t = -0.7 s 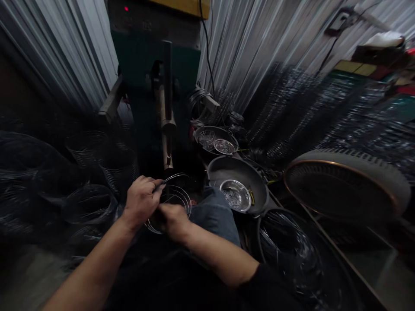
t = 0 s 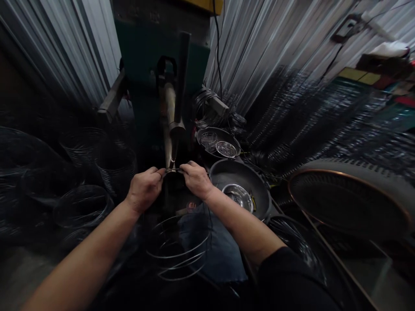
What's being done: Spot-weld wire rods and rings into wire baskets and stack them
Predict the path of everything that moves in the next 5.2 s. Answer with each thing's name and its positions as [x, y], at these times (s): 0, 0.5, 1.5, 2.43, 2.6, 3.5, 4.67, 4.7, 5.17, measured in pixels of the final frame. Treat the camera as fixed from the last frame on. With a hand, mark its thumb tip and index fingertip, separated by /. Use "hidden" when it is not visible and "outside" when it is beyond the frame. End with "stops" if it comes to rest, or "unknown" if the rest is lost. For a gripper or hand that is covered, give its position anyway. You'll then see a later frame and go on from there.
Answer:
wire basket with hoop handle: [178, 235] [178, 227] [181, 226] [183, 228] [183, 227] [179, 225] [178, 221] [178, 222] [170, 224]
left hand: [164, 174]/[166, 173] [165, 166]/[167, 167] [166, 164]/[168, 165] [167, 165]/[170, 164] [166, 165]/[170, 165] [158, 168]/[157, 165] [161, 166]/[159, 164] [160, 166]/[159, 164] [155, 166]/[152, 164]
right hand: [181, 170]/[177, 171] [182, 164]/[180, 167] [186, 164]/[179, 163] [187, 163]/[180, 163] [187, 164]/[180, 163] [180, 162]/[183, 164] [190, 163]/[192, 164] [190, 163]/[192, 165] [185, 161]/[189, 167]

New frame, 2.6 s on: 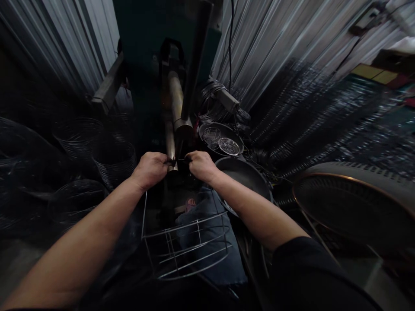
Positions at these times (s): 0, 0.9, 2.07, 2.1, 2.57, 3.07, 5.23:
wire basket with hoop handle: [185, 232] [182, 230] [181, 226] [181, 227] [173, 230] [171, 226] [165, 204]
left hand: [169, 164]/[172, 163] [160, 168]/[159, 164] [163, 166]/[161, 162] [163, 166]/[161, 162] [157, 166]/[154, 163] [153, 167]/[151, 163] [175, 228]/[173, 226]
right hand: [191, 163]/[183, 161] [184, 161]/[187, 163] [195, 163]/[197, 164] [195, 163]/[197, 164] [190, 161]/[193, 167] [189, 163]/[192, 168] [240, 194]/[242, 196]

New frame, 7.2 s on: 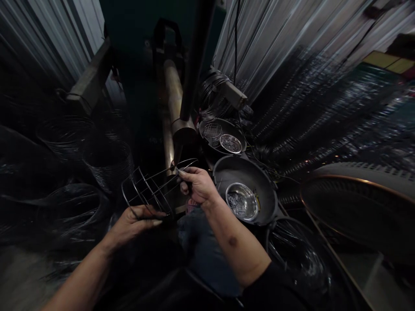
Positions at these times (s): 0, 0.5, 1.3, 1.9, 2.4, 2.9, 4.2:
wire basket with hoop handle: [152, 192] [148, 194] [144, 187] [162, 249] [163, 234] [170, 227] [157, 227]
left hand: [160, 221]/[164, 215] [159, 223]/[162, 216] [155, 217]/[158, 209] [147, 307]/[155, 237] [150, 279]/[166, 271] [160, 237]/[153, 226] [153, 241]/[148, 235]
right hand: [178, 171]/[180, 174] [178, 172]/[181, 177] [189, 167]/[186, 163] [172, 239]/[174, 238] [193, 193]/[194, 200] [235, 202]/[238, 203] [249, 233]/[242, 233]

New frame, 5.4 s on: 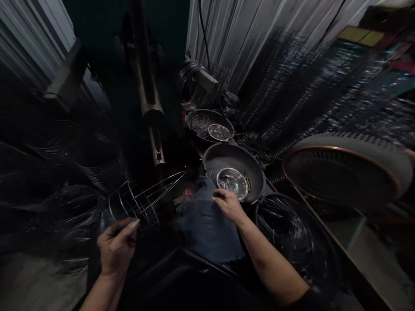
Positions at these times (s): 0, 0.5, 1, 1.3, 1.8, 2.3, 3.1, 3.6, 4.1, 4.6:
wire basket with hoop handle: [139, 206] [137, 202] [131, 195] [131, 186] [129, 179] [124, 180] [66, 229] hidden hidden hidden
round wire basket: hidden hidden hidden hidden hidden hidden hidden [31, 296] [48, 245] [60, 208]
small metal piece: hidden [171, 181] [164, 174] [161, 164] [160, 157] hidden hidden hidden hidden hidden
left hand: [138, 220]/[131, 222] [137, 217]/[132, 217] [133, 214]/[128, 212] [130, 199]/[127, 199] [128, 188]/[124, 191] [125, 184]/[121, 187] [28, 256]/[35, 248] unknown
right hand: [215, 199]/[213, 197] [173, 182]/[173, 183] [164, 177]/[168, 178] [161, 166]/[165, 167] [160, 159]/[164, 159] [171, 153]/[168, 150] [167, 186]/[165, 179] [172, 201]/[173, 196] [163, 208]/[162, 204] [160, 207]/[158, 188]

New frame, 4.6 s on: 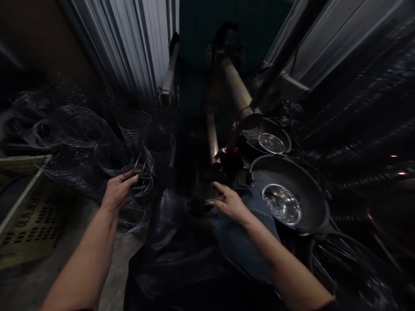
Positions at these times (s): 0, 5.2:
right hand: [213, 201]/[211, 183] outside

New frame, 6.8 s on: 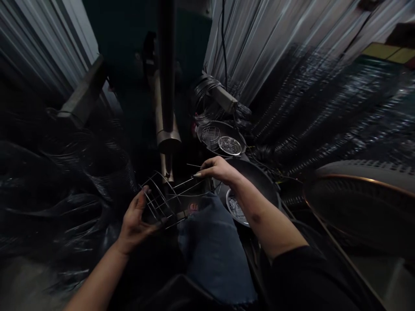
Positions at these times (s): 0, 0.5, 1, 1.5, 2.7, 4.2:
round wire basket: [159, 201] [153, 191] [157, 187] [158, 188] [159, 187] [154, 182]
bent wire rod: [188, 180] [183, 174] [183, 168] [184, 167] [186, 167] [178, 174]
left hand: [163, 218]/[145, 187] [159, 209]/[141, 178] [160, 205]/[142, 173] [161, 204]/[144, 172] [160, 204]/[145, 173] [158, 196]/[141, 167]
right hand: [195, 175]/[200, 174] [190, 169]/[197, 168] [190, 164]/[196, 163] [189, 163]/[197, 162] [193, 162]/[198, 163] [182, 170]/[183, 168]

